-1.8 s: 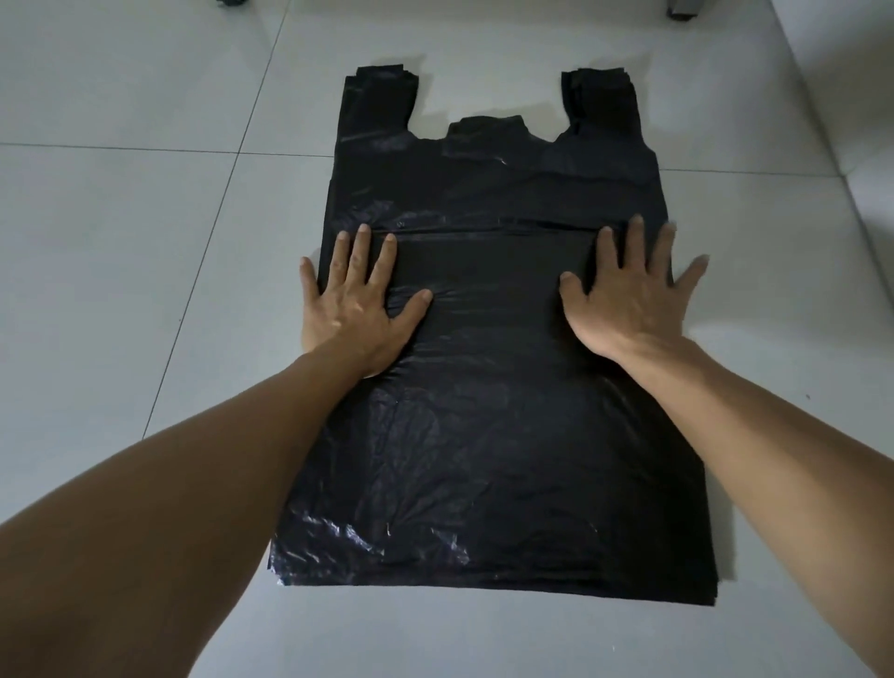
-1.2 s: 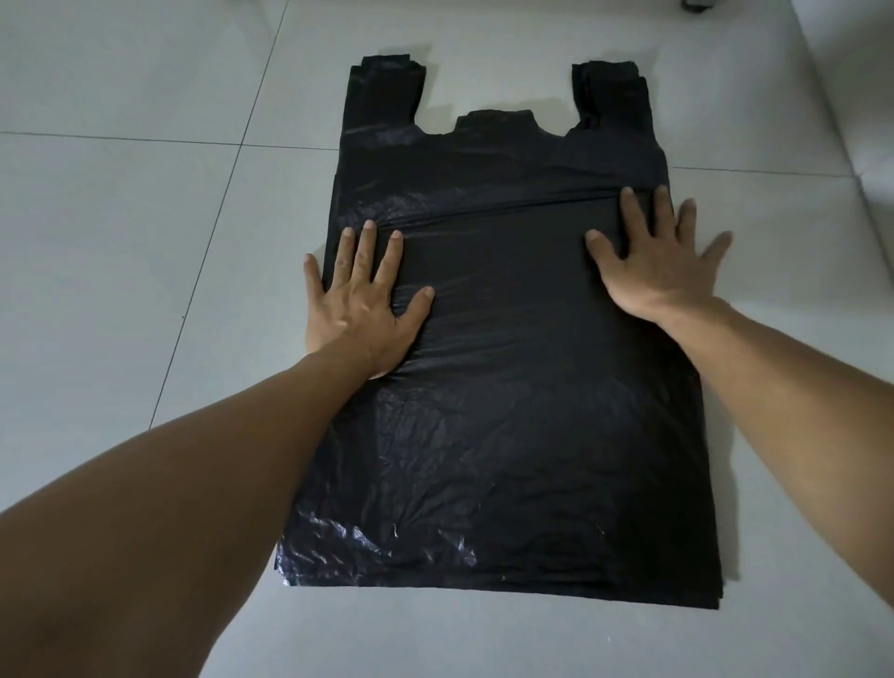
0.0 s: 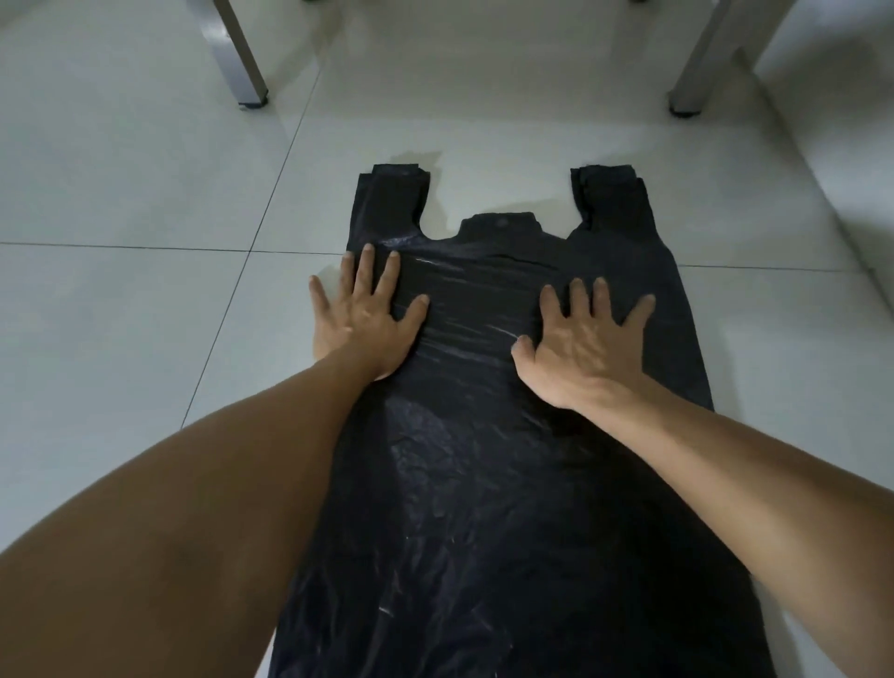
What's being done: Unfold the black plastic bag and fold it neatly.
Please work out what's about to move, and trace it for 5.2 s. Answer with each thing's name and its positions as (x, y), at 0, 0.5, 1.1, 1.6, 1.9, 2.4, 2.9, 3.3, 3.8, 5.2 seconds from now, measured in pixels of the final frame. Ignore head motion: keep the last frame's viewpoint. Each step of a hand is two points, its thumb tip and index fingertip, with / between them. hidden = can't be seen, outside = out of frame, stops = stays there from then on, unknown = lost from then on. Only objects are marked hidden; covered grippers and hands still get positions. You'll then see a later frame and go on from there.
black plastic bag: (513, 440) (509, 419) (508, 420) (510, 419) (505, 417) (506, 466) (527, 477) (532, 474) (531, 467) (530, 352)
left hand: (423, 294)/(390, 248) (423, 293)/(392, 245) (422, 293)/(392, 246) (422, 294)/(392, 246) (417, 293)/(389, 247) (435, 321)/(394, 288) (519, 492)/(488, 403) (512, 479)/(485, 396) (462, 323)/(434, 274) (575, 280)/(550, 215)
right hand: (521, 328)/(550, 276) (547, 270)/(579, 223) (554, 265)/(607, 223) (535, 285)/(563, 241) (555, 292)/(582, 245) (558, 326)/(586, 280) (577, 448)/(579, 377) (572, 459)/(577, 382) (612, 233)/(617, 212) (616, 185)/(621, 165)

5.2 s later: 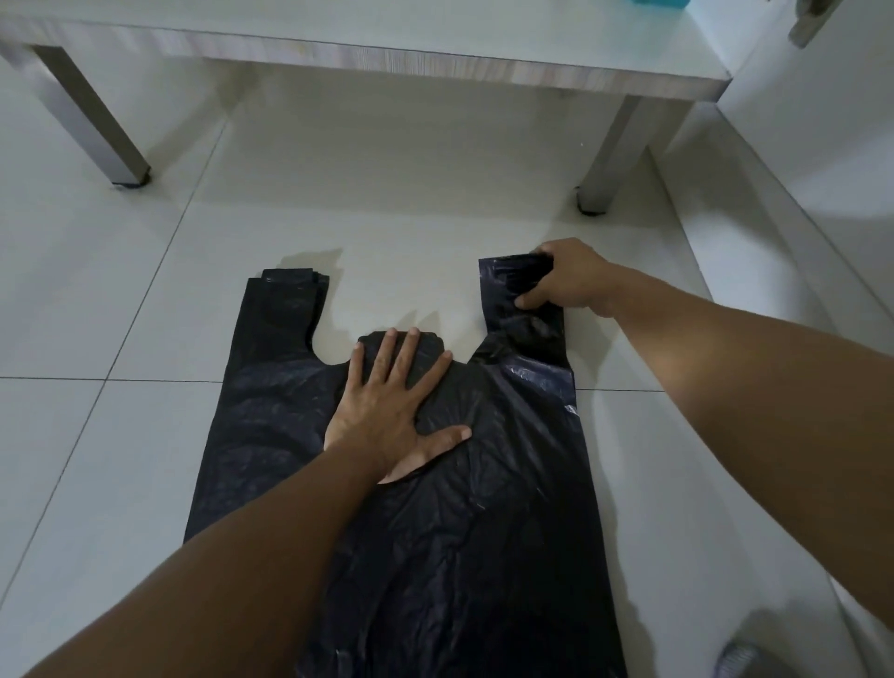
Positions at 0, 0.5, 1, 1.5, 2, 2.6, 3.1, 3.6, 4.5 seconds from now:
black plastic bag: (426, 496) (430, 531) (424, 546) (413, 551) (403, 541) (383, 516) (380, 511) (382, 512) (379, 524)
left hand: (469, 424)/(448, 343) (504, 444)/(518, 386) (482, 446)/(479, 380) (368, 409)/(353, 353) (332, 404)/(292, 354) (279, 340)/(236, 315) (307, 325)/(271, 310) (307, 333)/(283, 327) (259, 295)/(253, 266)
right hand: (517, 308)/(523, 282) (520, 307)/(531, 303) (532, 423)/(516, 412) (497, 405)/(496, 379) (437, 416)/(485, 360) (361, 418)/(385, 353) stops

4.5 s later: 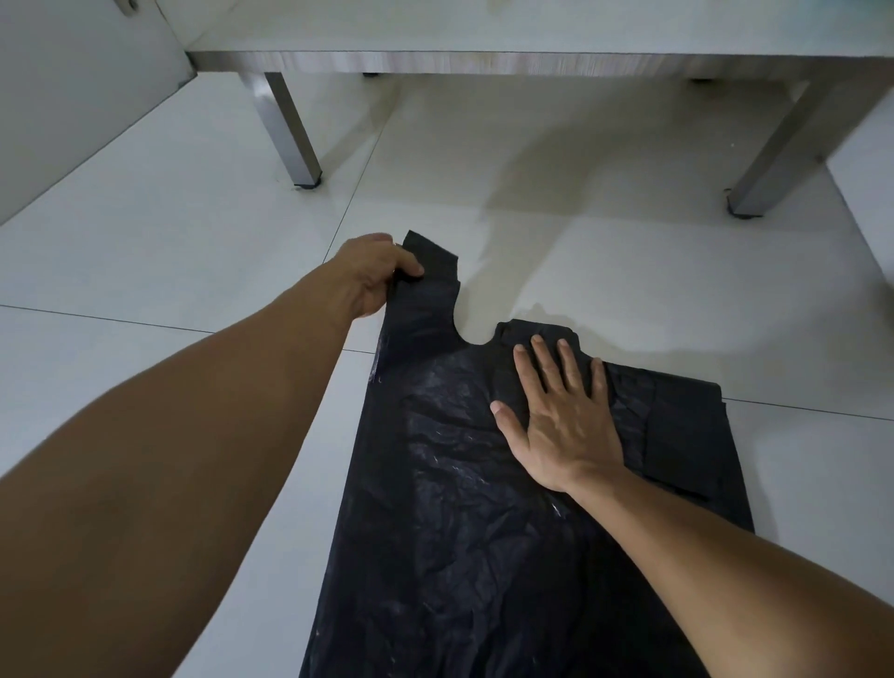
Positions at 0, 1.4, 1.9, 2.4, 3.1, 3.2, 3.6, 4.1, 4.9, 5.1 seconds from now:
black plastic bag: (510, 500) (539, 577) (541, 576) (536, 582) (523, 607) (525, 609) (524, 623) (522, 608) (518, 629) (518, 632)
left hand: (419, 277)/(416, 252) (435, 363)/(415, 380) unknown
right hand: (499, 399)/(522, 342) (646, 423)/(714, 415) (641, 420)/(686, 428) (680, 423)/(693, 415) (702, 462)/(740, 410) (711, 463)/(753, 414) (696, 488)/(743, 438) (607, 455)/(636, 400) (674, 442)/(675, 415) (675, 436)/(675, 403)

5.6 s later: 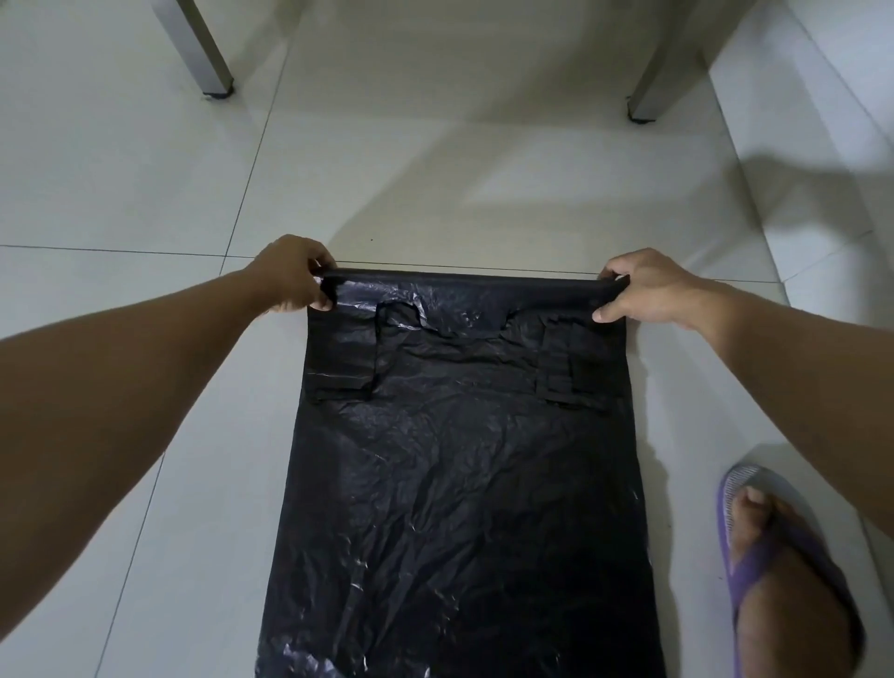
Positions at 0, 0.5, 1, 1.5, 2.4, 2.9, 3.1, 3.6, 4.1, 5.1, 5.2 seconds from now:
left hand: (328, 310)/(331, 279) (376, 324)/(381, 247) (336, 318)/(317, 317) (346, 357)/(326, 345) (351, 367)/(292, 270) (349, 362)/(354, 345) (349, 350)/(321, 346) (350, 353)/(313, 342) (334, 375)/(312, 357) (238, 306)/(307, 351) (284, 336)/(315, 349)
right hand: (594, 318)/(599, 294) (585, 322)/(586, 270) (601, 349)/(624, 346) (572, 356)/(600, 336) (593, 377)/(622, 283) (587, 375)/(582, 324) (578, 355)/(623, 329) (572, 393)/(598, 380) (576, 386)/(595, 375) (647, 358)/(622, 358) (621, 356)/(615, 359)

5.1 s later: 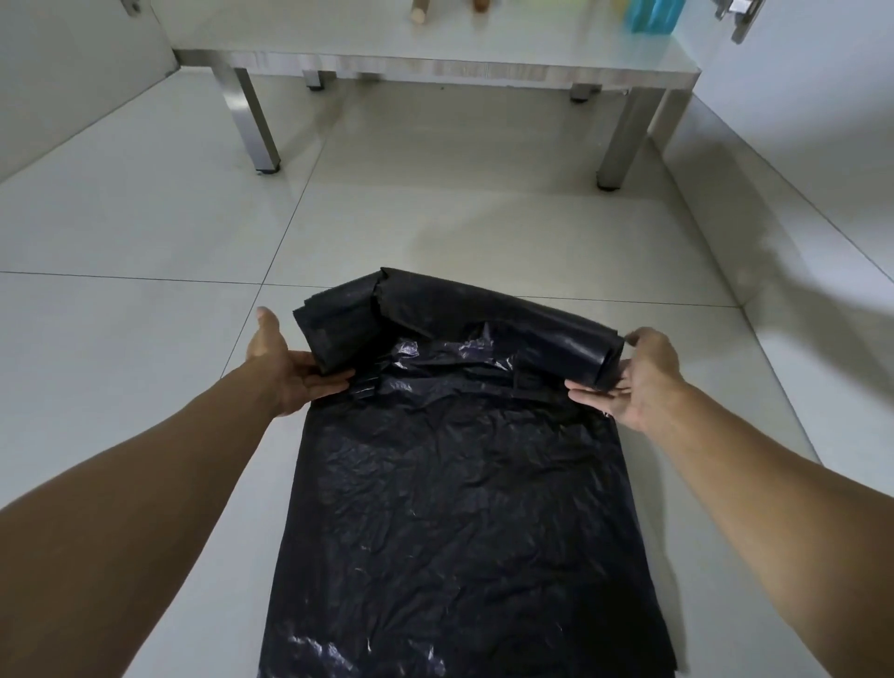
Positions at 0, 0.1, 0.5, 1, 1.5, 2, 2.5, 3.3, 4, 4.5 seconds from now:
black plastic bag: (464, 475) (467, 478) (474, 507) (489, 534) (492, 533) (488, 539) (493, 541) stops
left hand: (275, 307)/(327, 355) (309, 335)/(333, 353) (324, 362)/(343, 352) (347, 409)/(353, 392) (367, 414)/(352, 382) (430, 460)/(399, 395) (432, 475)/(390, 408) (347, 470)/(325, 462) (421, 536)/(437, 475) (407, 518)/(409, 454)
right hand: (620, 349)/(600, 356) (597, 348)/(593, 352) (600, 410)/(583, 384) (619, 395)/(589, 382) (604, 410)/(609, 382) (525, 438)/(552, 393) (526, 454)/(554, 396) (666, 478)/(670, 453) (593, 497)/(583, 486) (613, 514)/(600, 484)

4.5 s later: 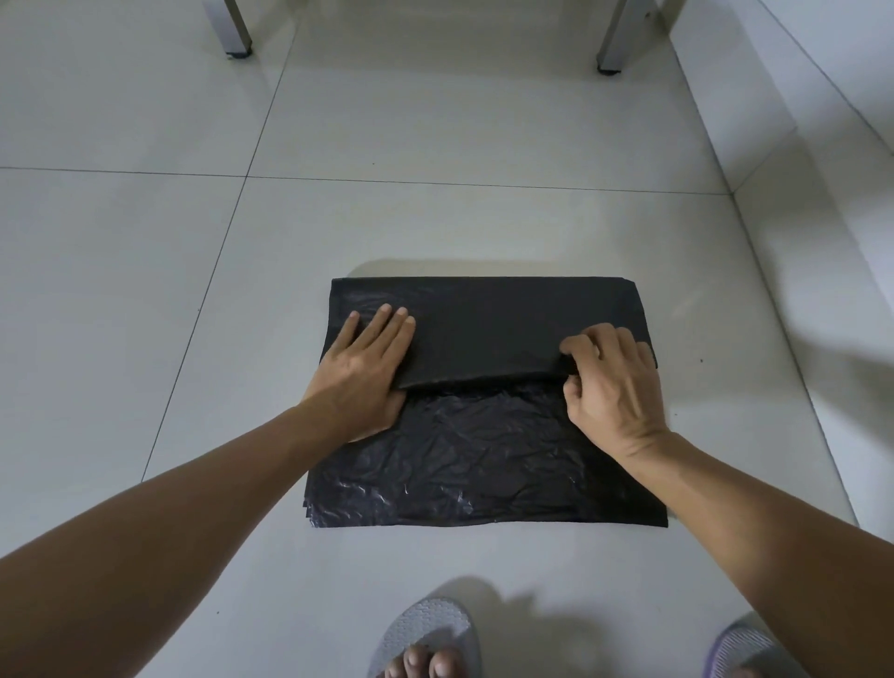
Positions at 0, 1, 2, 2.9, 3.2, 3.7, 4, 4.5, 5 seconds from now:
black plastic bag: (486, 400) (484, 403) (488, 406) (491, 394) (485, 394) (484, 395) (486, 386) (486, 341) (485, 333)
left hand: (402, 382)/(403, 331) (393, 393)/(401, 323) (436, 354)/(396, 296) (414, 377)/(425, 331) (402, 363)/(420, 313) (454, 410)/(457, 347) (477, 497)/(470, 399) (426, 385)/(440, 368) (407, 349)/(410, 330)
right hand: (589, 378)/(578, 350) (577, 396)/(568, 373) (538, 338)/(566, 295) (571, 366)/(554, 332) (561, 379)/(545, 342) (539, 513)/(524, 442) (545, 458)/(545, 460) (542, 341)/(533, 343) (607, 309)/(582, 272)

